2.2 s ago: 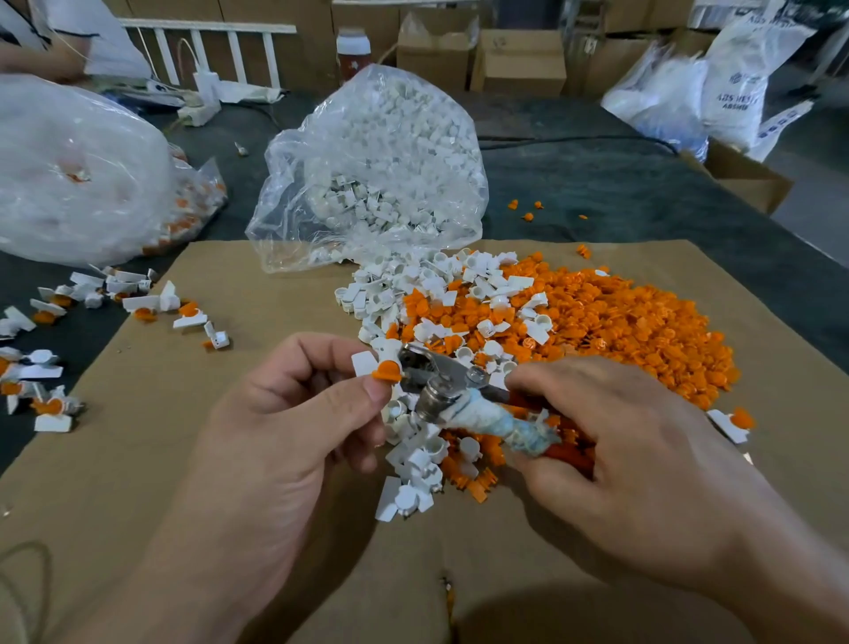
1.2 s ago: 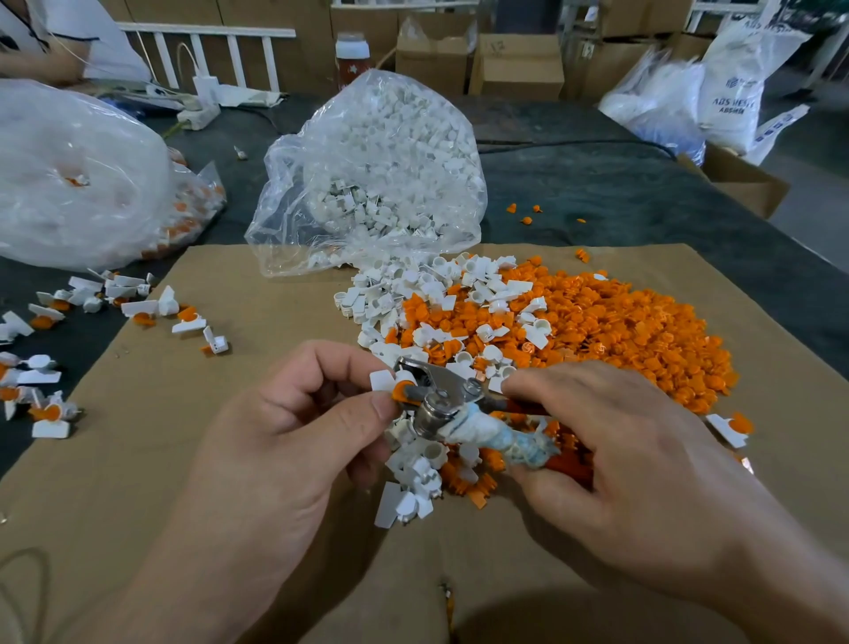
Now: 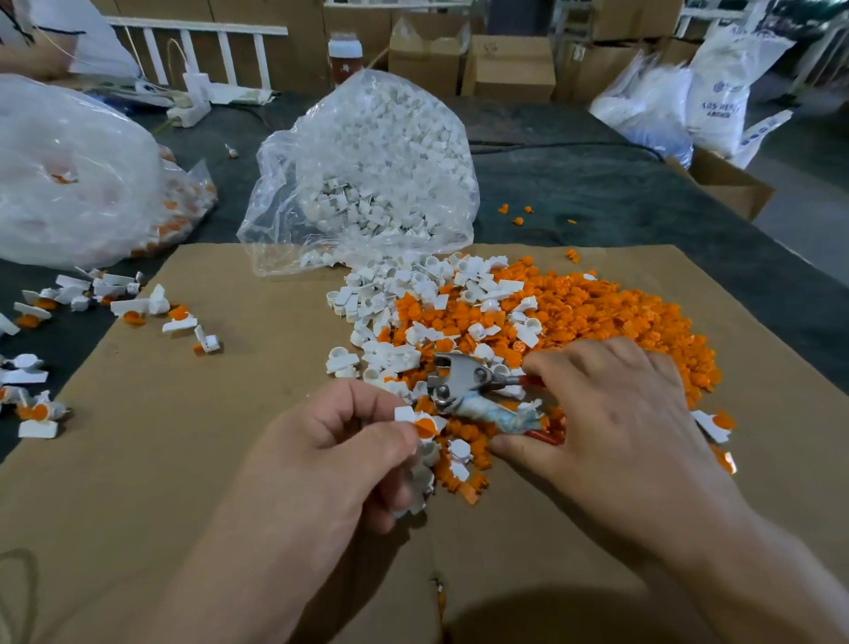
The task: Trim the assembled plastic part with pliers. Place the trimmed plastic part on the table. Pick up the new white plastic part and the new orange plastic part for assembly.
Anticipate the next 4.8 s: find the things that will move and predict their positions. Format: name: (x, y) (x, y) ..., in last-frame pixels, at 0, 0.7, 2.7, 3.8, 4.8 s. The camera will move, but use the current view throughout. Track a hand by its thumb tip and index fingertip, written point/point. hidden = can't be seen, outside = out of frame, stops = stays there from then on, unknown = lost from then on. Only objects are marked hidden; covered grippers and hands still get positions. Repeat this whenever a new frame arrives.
red-handled pliers: (501, 396) (517, 385) stops
assembled white and orange plastic part: (418, 422) (450, 443) (119, 327) hidden hidden
white plastic part: hidden hidden hidden (418, 459) (440, 441)
left hand: (408, 434)/(415, 431) (442, 431)/(452, 437) (299, 341)/(312, 369) (424, 464)/(422, 438) (464, 455)/(435, 451)
right hand: (486, 435)/(516, 376) (464, 434)/(468, 447) (413, 503)/(427, 391) (458, 440)/(468, 452) (450, 448)/(449, 439)

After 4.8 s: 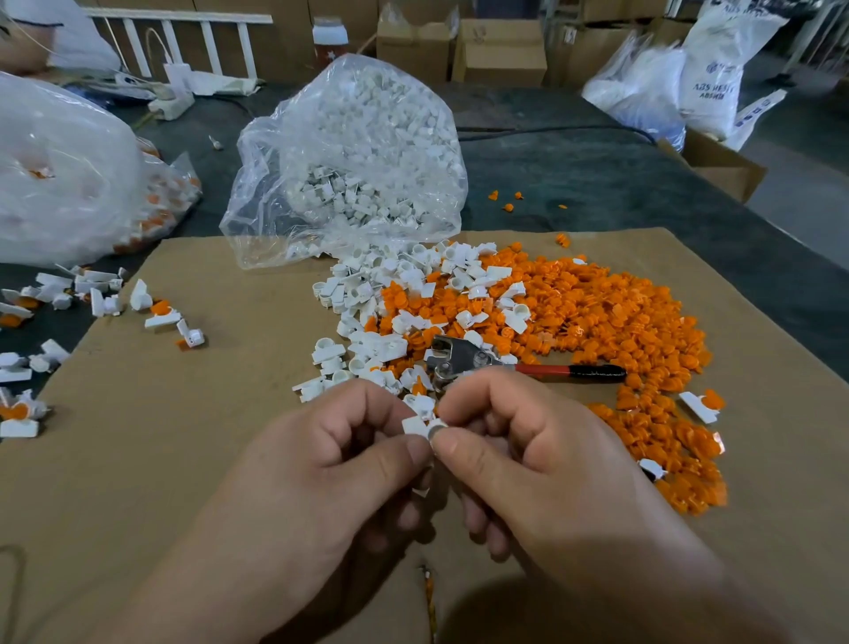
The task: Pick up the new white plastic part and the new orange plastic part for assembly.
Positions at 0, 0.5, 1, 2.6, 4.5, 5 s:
white plastic part: (423, 428) (423, 423) (424, 425) (415, 412) (362, 385) (408, 403)
orange plastic part: hidden hidden hidden hidden (452, 405) (469, 382)
left hand: (446, 441)/(420, 438) (415, 446)/(422, 444) (414, 417)/(411, 459) (399, 452)/(411, 406) (345, 385)/(358, 407) (413, 447)/(404, 390)
right hand: (433, 435)/(431, 426) (424, 449)/(397, 414) (422, 443)/(394, 427) (440, 445)/(430, 387) (458, 423)/(449, 407) (477, 412)/(468, 381)

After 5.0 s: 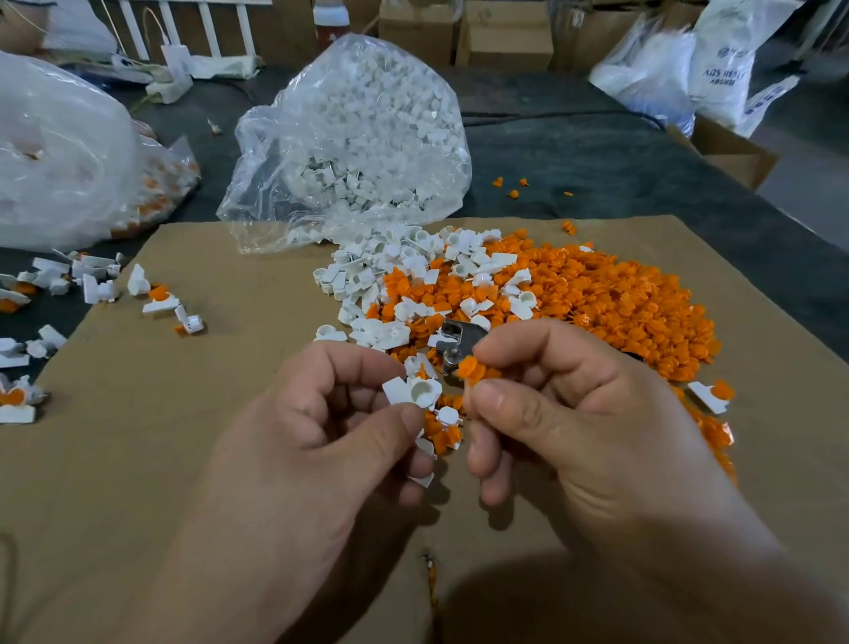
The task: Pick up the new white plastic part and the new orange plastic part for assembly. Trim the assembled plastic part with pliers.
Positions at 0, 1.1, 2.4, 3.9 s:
red-handled pliers: (464, 340) (464, 340) (464, 340) (503, 373)
white plastic part: (411, 392) (418, 400) (414, 415) (378, 382)
orange plastic part: (475, 370) (450, 408) (430, 427) (396, 389)
left hand: (416, 437)/(407, 378) (432, 439)/(417, 393) (469, 443)/(428, 418) (399, 425)/(393, 395)
right hand: (483, 401)/(474, 369) (454, 419)/(441, 409) (444, 432)/(409, 420) (503, 415)/(500, 330)

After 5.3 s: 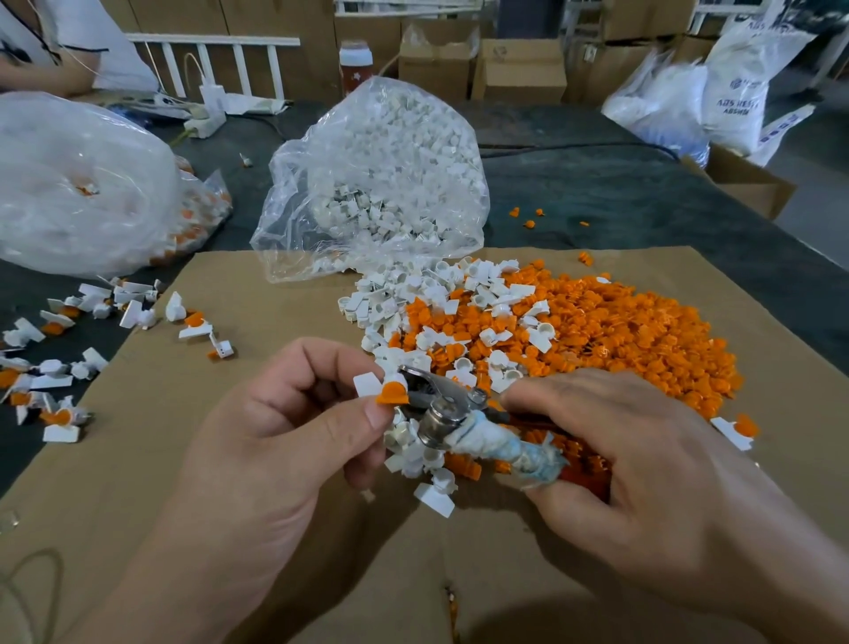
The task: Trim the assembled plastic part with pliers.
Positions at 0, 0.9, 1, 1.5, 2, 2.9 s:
red-handled pliers: (491, 428) (492, 429) (493, 429) (492, 428) (491, 428) (495, 444)
white plastic part: (373, 385) (377, 391) (377, 392) (378, 393) (384, 396) (393, 402)
orange plastic part: (393, 394) (395, 403) (396, 404) (396, 406) (401, 408) (406, 419)
left hand: (402, 441)/(387, 397) (390, 425)/(387, 394) (394, 421)/(389, 395) (394, 422)/(391, 393) (394, 429)/(395, 402) (384, 430)/(394, 403)
right hand: (529, 482)/(490, 413) (539, 479)/(491, 401) (539, 482)/(492, 403) (540, 477)/(490, 399) (540, 479)/(491, 392) (513, 474)/(536, 474)

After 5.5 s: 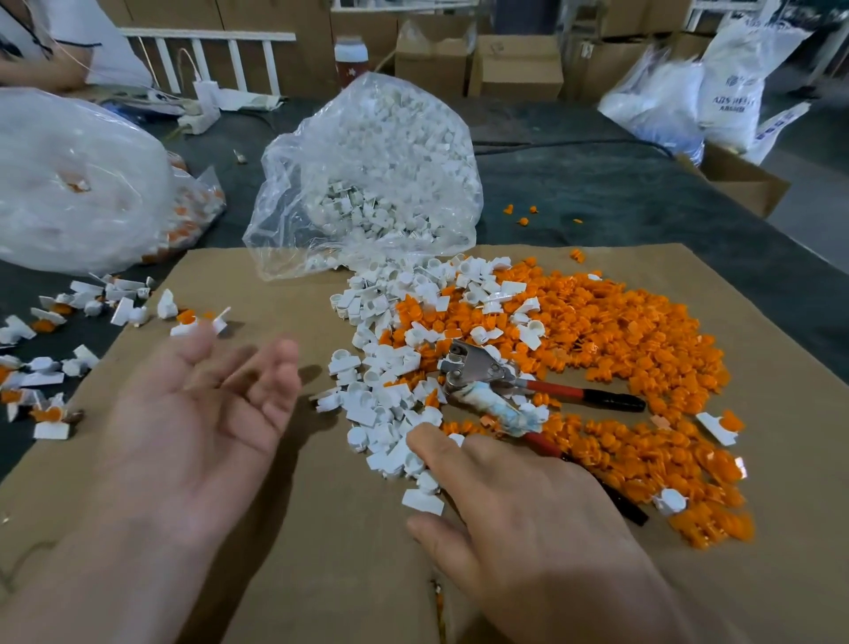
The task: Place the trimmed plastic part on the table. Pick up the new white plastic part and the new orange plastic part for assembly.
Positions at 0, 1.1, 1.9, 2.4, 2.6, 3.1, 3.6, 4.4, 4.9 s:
white plastic part: hidden (446, 446) (426, 412) (415, 407) (416, 409) (418, 415) (422, 418) (429, 420) (421, 413)
left hand: (224, 326)/(269, 331) (440, 477)/(461, 414) (451, 437)/(424, 422) (409, 427)/(419, 408) (405, 427)/(417, 406) (404, 420)/(419, 414) (408, 434)/(422, 409) (416, 438)/(424, 410) (409, 428)/(417, 406)
right hand: (387, 515)/(396, 419) (436, 452)/(446, 426) (479, 424)/(475, 438) (474, 453)/(465, 417) (534, 403)/(541, 376) (607, 385)/(588, 363) (595, 373)/(566, 368) (513, 486)/(537, 489) (506, 388)/(475, 403)

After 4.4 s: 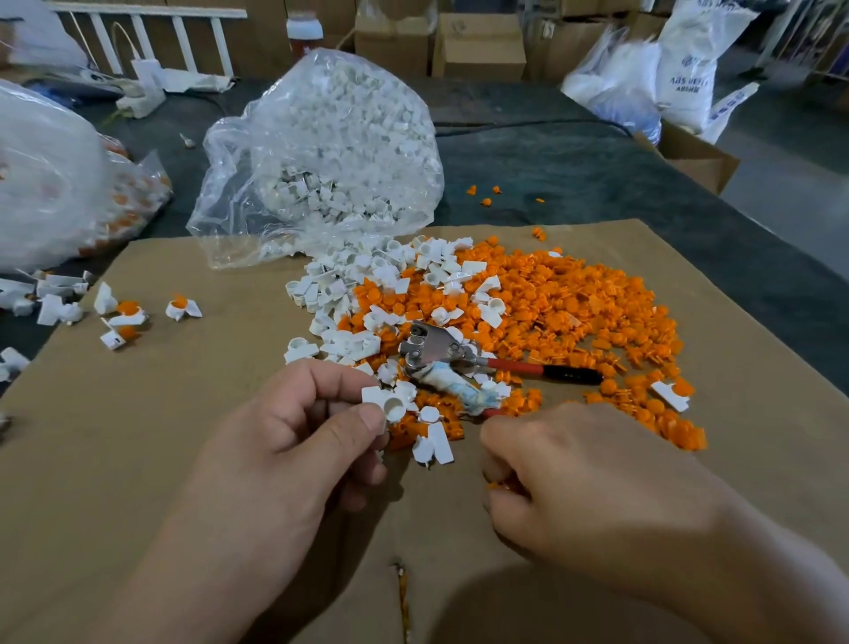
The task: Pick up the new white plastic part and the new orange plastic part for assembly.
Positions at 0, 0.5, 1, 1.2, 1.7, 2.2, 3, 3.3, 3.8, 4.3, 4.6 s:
white plastic part: (383, 402) (376, 396) (385, 400) (376, 399) (386, 415) (382, 409) (388, 416) (396, 427) (389, 422) (404, 447) (359, 401)
orange plastic part: hidden (449, 376) (435, 373) (394, 399) (398, 417) (417, 403) (406, 425) (412, 433) (408, 433) (427, 464) (379, 413)
left hand: (369, 422)/(379, 393) (364, 412)/(372, 389) (375, 421)/(377, 402) (389, 424)/(385, 402) (400, 444)/(400, 400) (374, 423)/(379, 410) (404, 442)/(399, 415) (416, 475)/(407, 406) (400, 461)/(399, 420) (428, 489)/(434, 457) (381, 437)/(372, 404)
right hand: (474, 464)/(497, 465) (456, 364)/(425, 381) (441, 377)/(425, 391) (424, 411)/(406, 406) (399, 436)/(363, 394) (415, 423)/(415, 413) (415, 423)/(401, 420) (421, 427)/(408, 427) (418, 419)/(403, 409) (416, 451)/(420, 436) (451, 395)/(456, 350)

